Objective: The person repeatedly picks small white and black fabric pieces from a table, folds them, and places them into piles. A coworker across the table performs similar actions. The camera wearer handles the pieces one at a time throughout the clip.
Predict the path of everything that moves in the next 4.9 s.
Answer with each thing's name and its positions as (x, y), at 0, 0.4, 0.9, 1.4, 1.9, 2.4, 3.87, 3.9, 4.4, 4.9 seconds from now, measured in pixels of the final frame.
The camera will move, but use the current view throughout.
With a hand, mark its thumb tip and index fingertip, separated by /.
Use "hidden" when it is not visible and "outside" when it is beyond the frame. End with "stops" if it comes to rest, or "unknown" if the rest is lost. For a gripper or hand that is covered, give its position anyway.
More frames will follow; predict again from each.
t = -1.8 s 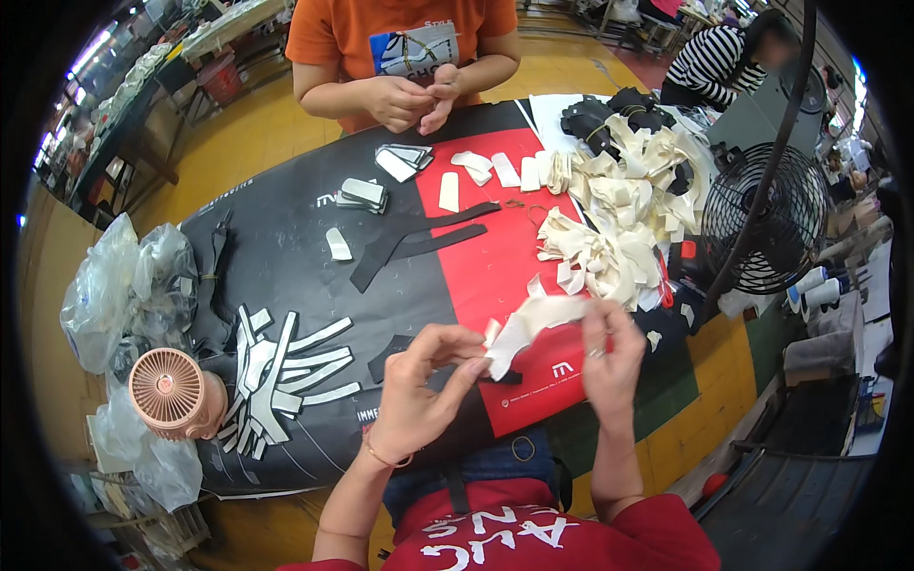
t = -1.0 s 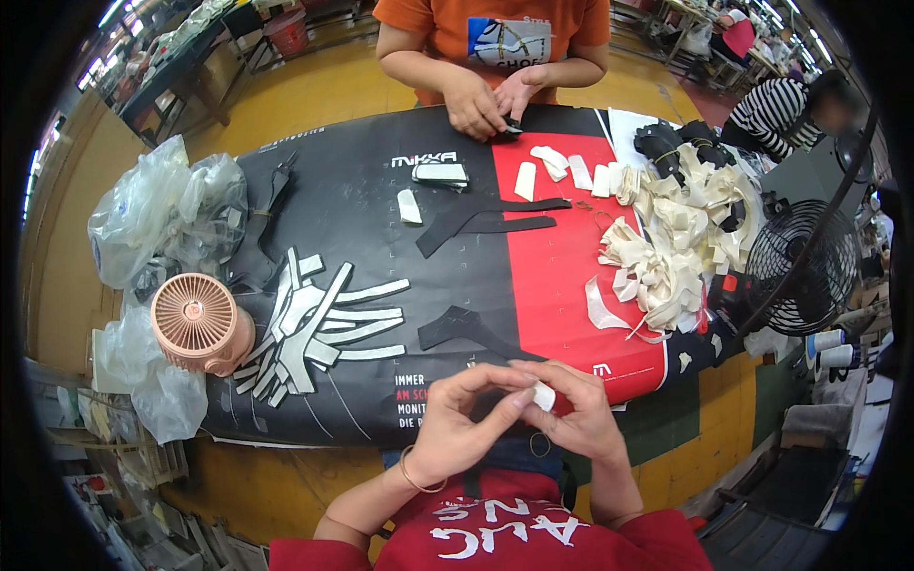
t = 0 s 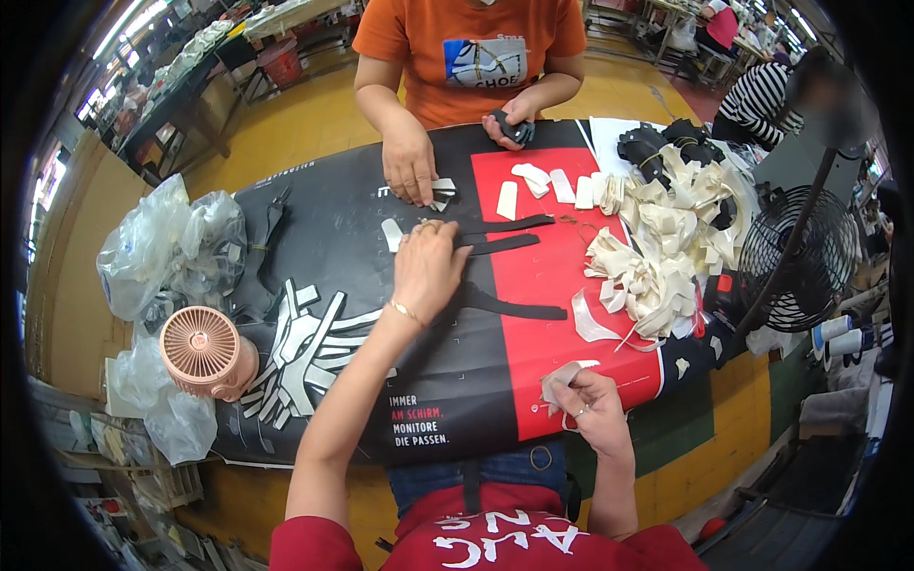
translucent white Y-shaped piece: (561, 383) (566, 383) (571, 378) (607, 382) (610, 382) (598, 374) (560, 352) (564, 350) (567, 341) (610, 348)
black Y-shaped fabric piece: (464, 226) (449, 225) (361, 264) (485, 387) (481, 327) (476, 265) (436, 269) stops
cream fabric strip: hidden hidden hidden hidden hidden hidden hidden hidden (671, 289) (709, 291)
left hand: (465, 250)/(454, 232) (435, 223)/(440, 211) (379, 298)/(388, 290) (474, 411)/(478, 384) (515, 380)/(526, 361) (476, 285)/(435, 258) (533, 365)/(534, 338) (537, 365)/(538, 336) (540, 373)/(545, 328) (583, 388)/(593, 351)
right hand: (555, 385)/(545, 386) (560, 388)/(548, 387) (563, 385)/(552, 378) (606, 383)/(593, 379) (613, 380)/(599, 374) (594, 377)/(580, 371) (620, 369)/(621, 336) (629, 372)/(633, 340) (659, 306)/(684, 281) (701, 325)/(704, 299)

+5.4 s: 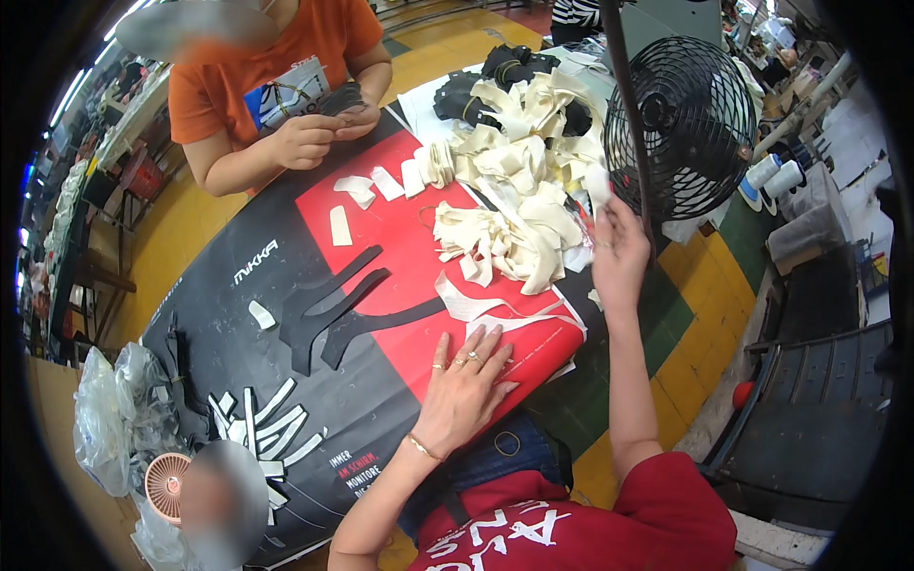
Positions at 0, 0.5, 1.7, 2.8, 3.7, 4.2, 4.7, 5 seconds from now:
translucent white Y-shaped piece: (488, 325) (440, 377) stops
cream Y-shaped fabric piece: hidden (523, 270) (430, 358) (466, 340) (472, 333) (433, 292) (429, 244) (437, 249)
white Y-shaped fabric piece: hidden hidden hidden hidden hidden (466, 299) (599, 107) (275, 163)
left hand: (511, 386)/(507, 346) (528, 290)/(510, 287) (406, 397)/(422, 388) (442, 382)/(442, 362) (448, 375)/(449, 357) (408, 328)/(416, 321) (402, 271)/(408, 273) (401, 284)/(386, 262)
right hand: (594, 215)/(601, 192) (573, 273)/(578, 251) (430, 342)/(446, 331) (455, 379)/(457, 371) (464, 374)/(462, 364) (489, 318)/(489, 317) (620, 101)/(600, 96) (467, 189)/(463, 197)

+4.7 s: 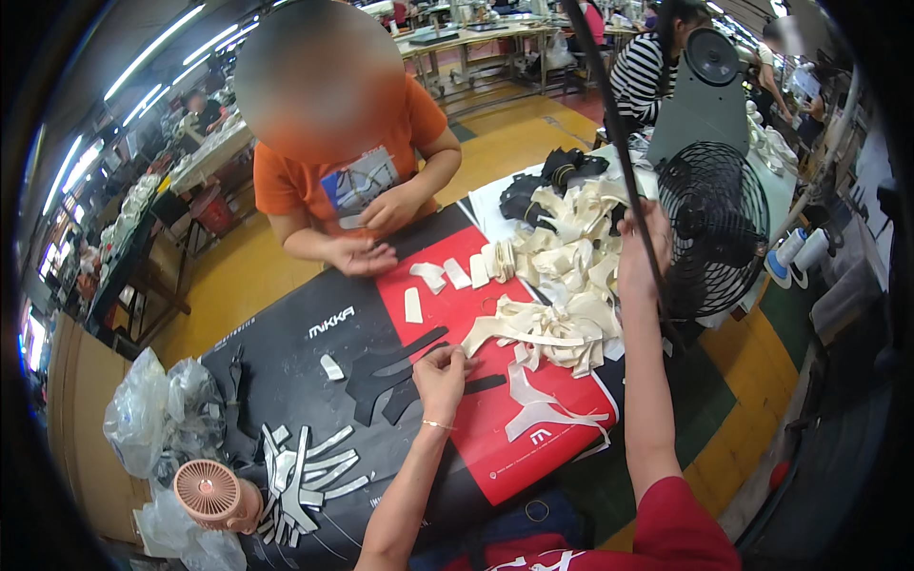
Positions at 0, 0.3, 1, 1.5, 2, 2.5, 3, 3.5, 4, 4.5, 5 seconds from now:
white Y-shaped fabric piece: (637, 211) (370, 246) (365, 368) (331, 355) (346, 437) (445, 449) stops
left hand: (463, 349)/(467, 352) (463, 360)/(453, 340) (365, 389)/(356, 370) (345, 363)/(343, 349) (314, 436)/(316, 422) (420, 469)/(421, 458) (434, 471)/(429, 455) (438, 468)/(435, 452) unknown
right hand: (654, 205)/(638, 201) (525, 287)/(521, 293) (464, 417)/(464, 411) (395, 403)/(401, 359) (407, 412)/(402, 370) (443, 444)/(447, 436) (442, 467)/(447, 460) stops

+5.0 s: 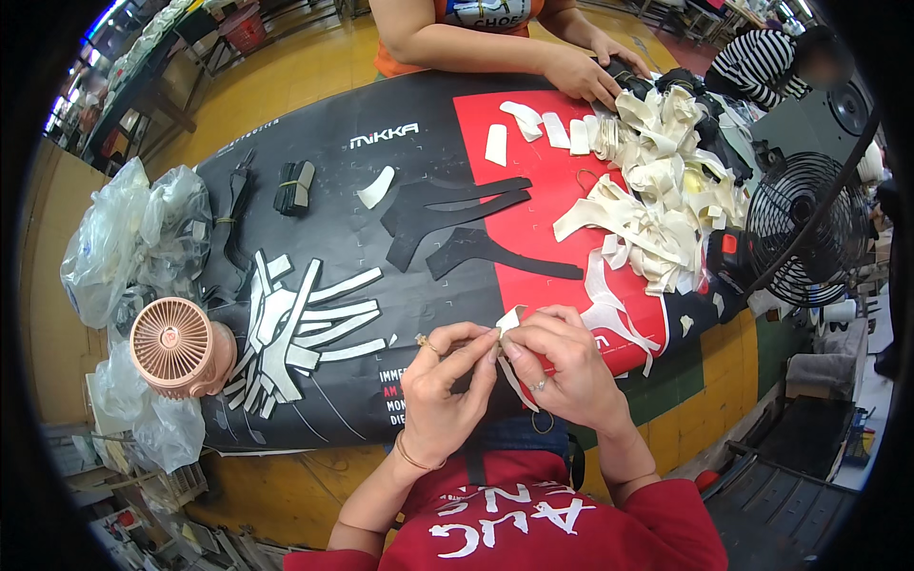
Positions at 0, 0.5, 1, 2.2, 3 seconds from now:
white Y-shaped fabric piece: (510, 324) (510, 331) (393, 293) (486, 400) (454, 322)
left hand: (491, 350)/(495, 330) (482, 348)/(488, 335) (338, 317)/(353, 306) (465, 407)/(445, 354) (461, 399)/(434, 357)
right hand: (505, 350)/(508, 343) (505, 354)/(510, 349) (716, 284)/(699, 285) (488, 401)/(485, 390) (450, 321)/(461, 322)

